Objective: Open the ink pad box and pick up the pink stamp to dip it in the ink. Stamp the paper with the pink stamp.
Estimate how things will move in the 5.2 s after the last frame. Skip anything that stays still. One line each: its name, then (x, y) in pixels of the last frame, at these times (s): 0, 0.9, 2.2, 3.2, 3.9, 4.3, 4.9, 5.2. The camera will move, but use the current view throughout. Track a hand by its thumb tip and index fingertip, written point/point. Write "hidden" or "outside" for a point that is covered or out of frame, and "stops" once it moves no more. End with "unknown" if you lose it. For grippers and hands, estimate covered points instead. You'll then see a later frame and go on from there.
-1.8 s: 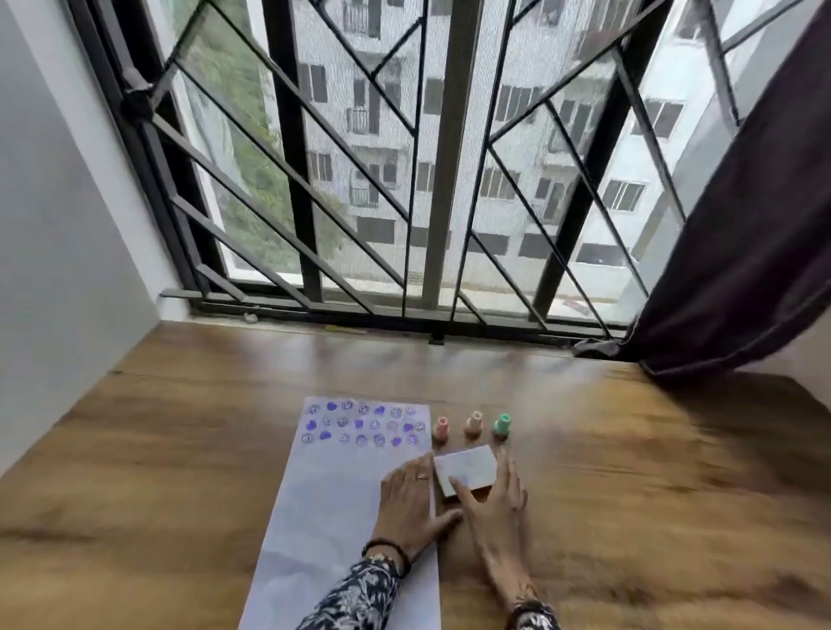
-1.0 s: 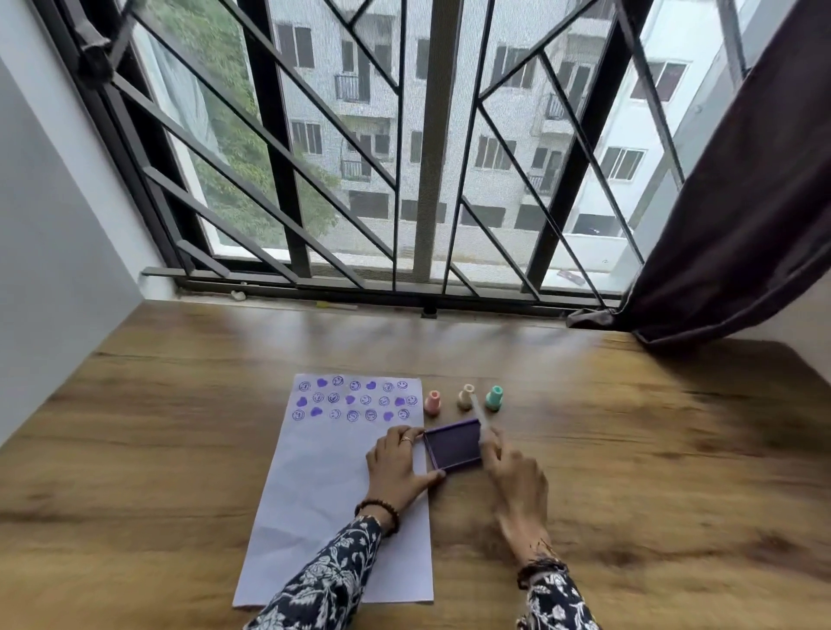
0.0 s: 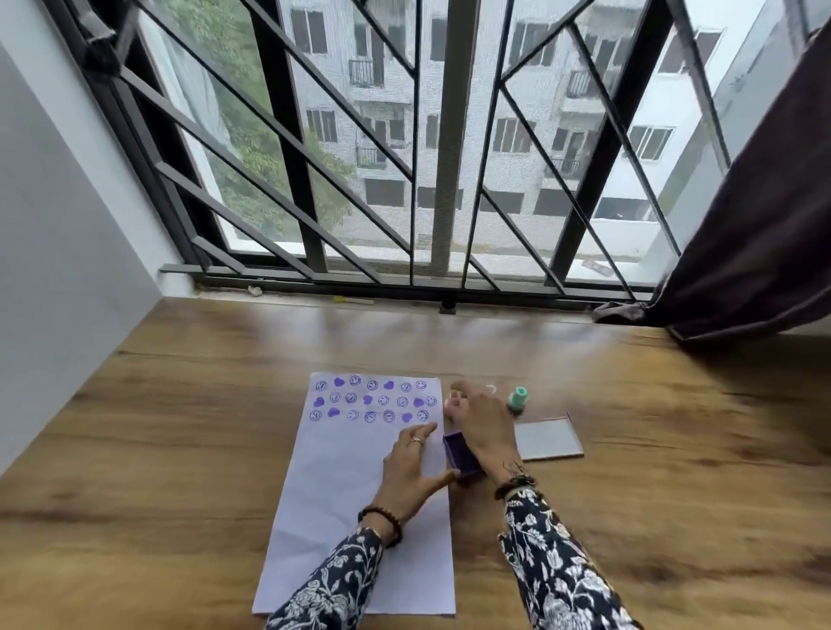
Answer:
pink stamp: (453, 401) (461, 425) (469, 458) (392, 467) (297, 457) (293, 459) (306, 447) (319, 426)
small pink stamp cap: hidden (428, 424) (444, 440) (282, 438) (287, 414) (290, 413) (279, 407) (291, 418)
left hand: (459, 468)/(434, 422) (433, 437)/(433, 428) (446, 444)/(447, 437) (283, 447)/(282, 434) (287, 420)/(288, 412) (288, 420)/(291, 411) (283, 414)/(281, 407) (289, 423)/(293, 413)
right hand: (454, 398)/(450, 388) (467, 420)/(451, 425) (468, 452)/(465, 447) (394, 461)/(386, 463) (288, 450)/(292, 450) (287, 445)/(293, 449) (294, 447)/(299, 451) (312, 423)/(324, 416)

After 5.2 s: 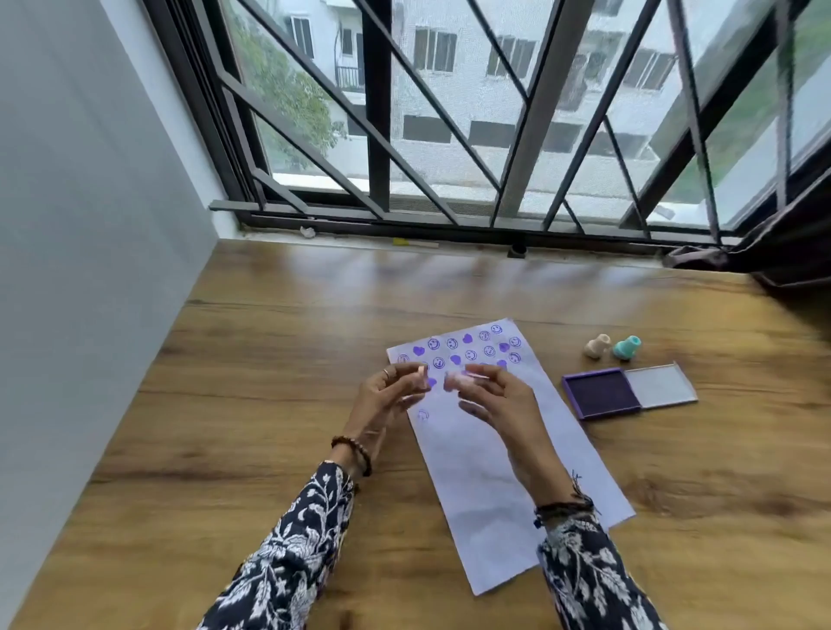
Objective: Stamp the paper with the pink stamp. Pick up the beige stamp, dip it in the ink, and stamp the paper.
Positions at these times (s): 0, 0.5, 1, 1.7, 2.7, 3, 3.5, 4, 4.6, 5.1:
pink stamp: (454, 381) (486, 385) (553, 366) hidden (564, 322) (569, 345) stops
beige stamp: (596, 346) (596, 346) (596, 346) (596, 346) (596, 346) (596, 346) (595, 342) (588, 356) (586, 378) (608, 379)
small pink stamp cap: (423, 373) (472, 383) hidden hidden hidden hidden hidden hidden hidden hidden
small beige stamp cap: hidden hidden hidden hidden hidden hidden hidden (605, 353) (604, 376) (578, 370)
left hand: (421, 377)/(426, 368) (466, 385)/(480, 382) (530, 371)/(530, 356) (551, 332)/(536, 298) (560, 319)/(563, 326) (571, 348)/(570, 347) (569, 347)/(563, 336) (601, 365)/(593, 347) (609, 384)/(605, 372) (579, 376)/(578, 369)
right hand: (457, 378)/(461, 370) (486, 388)/(490, 371) (549, 362)/(556, 356) (574, 329)/(562, 306) (575, 322)/(572, 312) (581, 337)/(579, 337) (622, 332)/(619, 317) (622, 351)/(621, 340) (618, 366)/(606, 375) (641, 379)/(639, 374)

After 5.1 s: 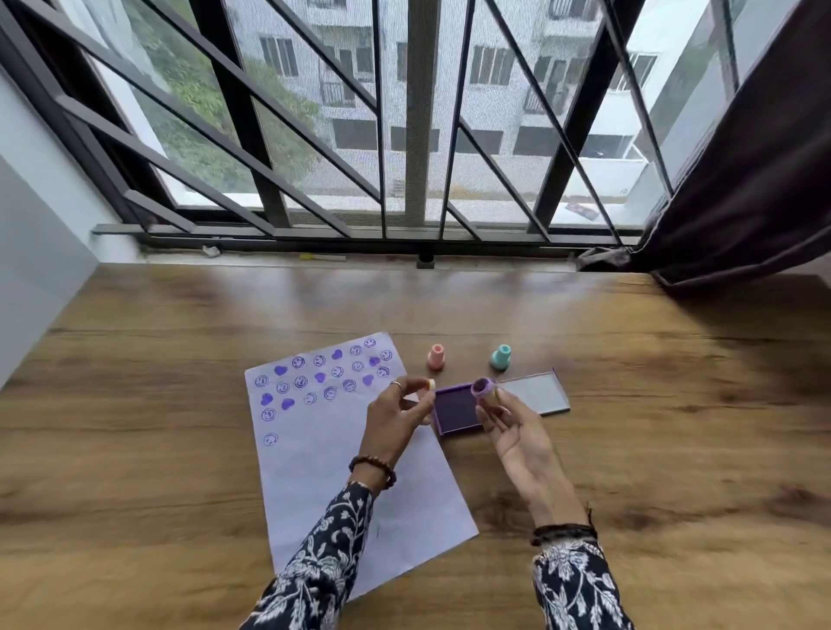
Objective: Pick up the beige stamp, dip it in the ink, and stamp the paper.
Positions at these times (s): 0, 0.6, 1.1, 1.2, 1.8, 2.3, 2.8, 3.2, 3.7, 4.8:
beige stamp: (484, 390) (471, 409) (466, 408) (464, 407) (425, 401) (345, 417) (291, 422) (282, 418) (298, 395) (437, 360)
small beige stamp cap: (431, 384) (430, 386) (429, 388) (429, 387) (346, 380) (265, 403) (256, 399) (259, 398) (251, 392) hidden
left hand: (432, 391)/(431, 383) (432, 390)/(431, 388) (431, 392)/(430, 388) (431, 393)/(430, 388) (349, 387)/(345, 383) (269, 409)/(264, 397) (263, 406)/(258, 396) (264, 406)/(258, 396) (257, 399)/(251, 392) (393, 401)/(384, 374)
right hand: (492, 391)/(486, 386) (467, 399)/(468, 389) (466, 394)/(465, 392) (464, 394)/(461, 390) (428, 399)/(414, 398) (346, 421)/(338, 411) (286, 415)/(290, 415) (279, 405)/(287, 403) (288, 391)/(297, 390) (440, 356)/(437, 350)

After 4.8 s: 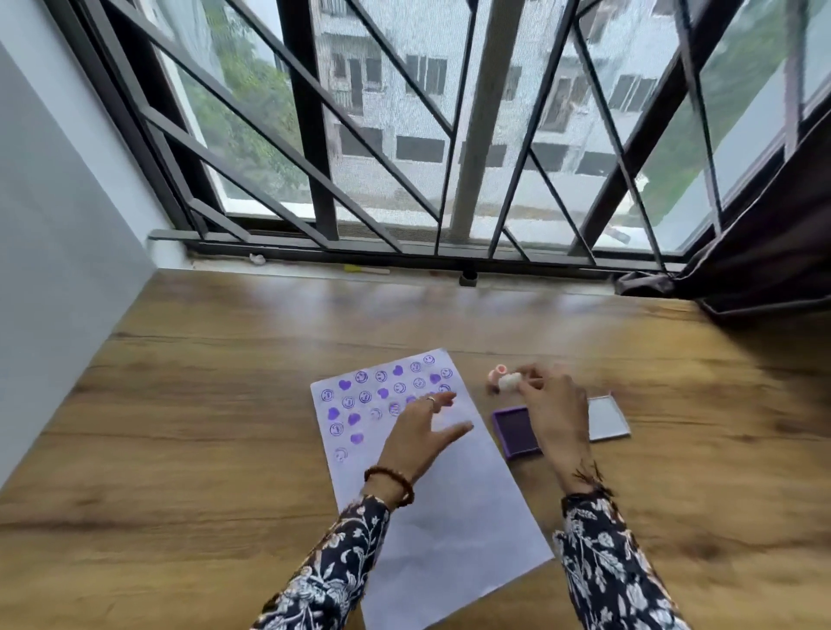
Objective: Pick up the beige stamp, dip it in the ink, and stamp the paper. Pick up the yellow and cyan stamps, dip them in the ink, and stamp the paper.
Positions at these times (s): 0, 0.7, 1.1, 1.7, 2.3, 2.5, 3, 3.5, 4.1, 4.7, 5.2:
beige stamp: (510, 382) (525, 374) stops
cyan stamp: hidden (562, 377) (567, 375) (565, 397) (544, 427) (540, 430) (526, 429) (532, 424) (385, 428) (384, 427) (403, 419)
yellow-faced cyan stamp cap: hidden hidden (559, 374) (565, 394) (499, 400) (501, 403) (497, 403) (433, 404) (331, 423) (330, 422) (325, 419)
left hand: (469, 421)/(454, 393) (484, 402)/(482, 379) (552, 394)/(545, 362) (566, 411)/(562, 377) (504, 406)/(505, 395) (507, 408)/(505, 401) (501, 403)/(498, 403) (440, 410)/(438, 403) (340, 428)/(335, 419) (337, 428)/(333, 418) (334, 417)/(332, 421)
right hand: (515, 378)/(510, 372) (565, 373)/(565, 357) (578, 376)/(568, 366) (565, 389)/(543, 396) (539, 426)/(541, 420) (537, 425)/(540, 421) (526, 421)/(529, 411) (526, 426)/(531, 425) (379, 423)/(385, 416) (383, 418)/(387, 409) (391, 421)/(392, 421)

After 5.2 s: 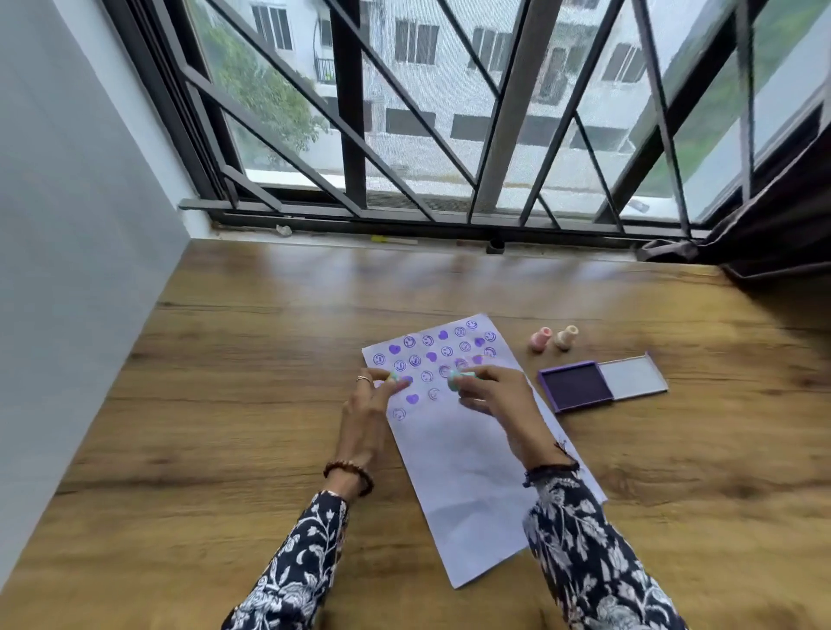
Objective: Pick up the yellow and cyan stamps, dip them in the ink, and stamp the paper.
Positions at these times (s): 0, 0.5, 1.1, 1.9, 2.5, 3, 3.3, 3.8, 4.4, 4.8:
cyan stamp: (460, 379) (518, 384) (584, 375) (558, 394) (471, 385) (451, 387) (464, 379) (491, 362) (537, 386) (608, 366)
yellow-faced cyan stamp cap: (392, 378) (460, 371) (544, 359) (541, 361) (412, 368) (408, 373) (411, 374) (413, 360) (525, 385) (597, 363)
left hand: (402, 375)/(398, 380) (459, 373)/(465, 375) (549, 359)/(542, 370) (546, 362)/(543, 371) (415, 368)/(416, 377) (410, 372)/(410, 369) (412, 375)/(418, 371) (419, 365)/(417, 366) (519, 386)/(531, 393) (596, 369)/(599, 376)
right hand: (451, 380)/(452, 380) (519, 384)/(518, 373) (593, 369)/(590, 367) (569, 384)/(563, 381) (465, 386)/(468, 379) (456, 375)/(454, 364) (457, 376)/(451, 373) (486, 367)/(488, 363) (536, 388)/(536, 372) (606, 371)/(617, 353)

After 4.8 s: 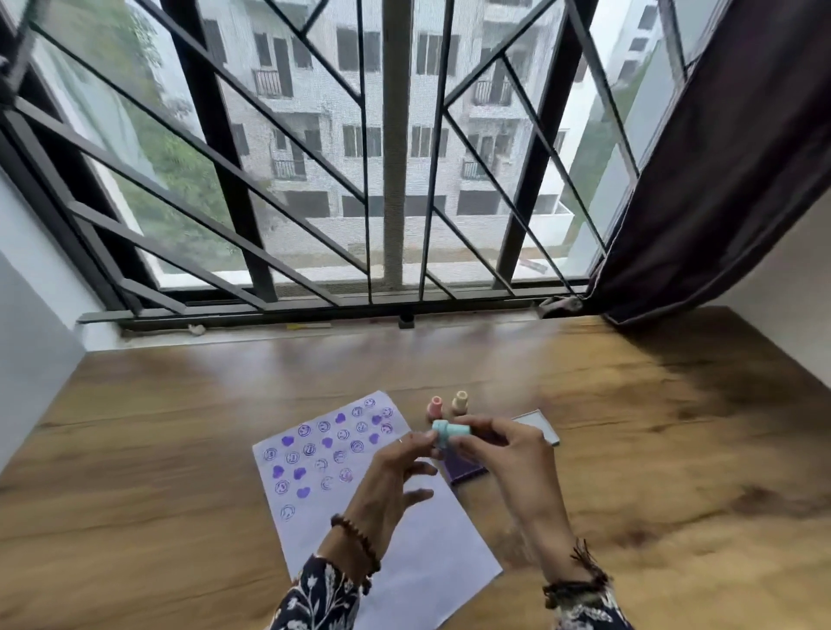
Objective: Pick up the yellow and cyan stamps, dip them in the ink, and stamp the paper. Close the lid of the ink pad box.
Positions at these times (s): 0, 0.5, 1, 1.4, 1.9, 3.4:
purple ink pad box with white hinged lid: (474, 462) (474, 462) (474, 462) (496, 443) (489, 442) (464, 450)
cyan stamp: (453, 433) (496, 409) (481, 391) stops
yellow-faced cyan stamp cap: (439, 433) (486, 410) hidden hidden hidden hidden
left hand: (437, 439)/(446, 444) (475, 431)/(459, 416) (462, 481)/(427, 426) (460, 478)/(432, 436) (460, 480)/(433, 440) (453, 485)/(433, 439)
right hand: (448, 439)/(450, 421) (493, 410)/(490, 404) (483, 388)/(482, 372) (544, 429)/(553, 420) (525, 412)/(524, 409) (446, 467)/(473, 432)

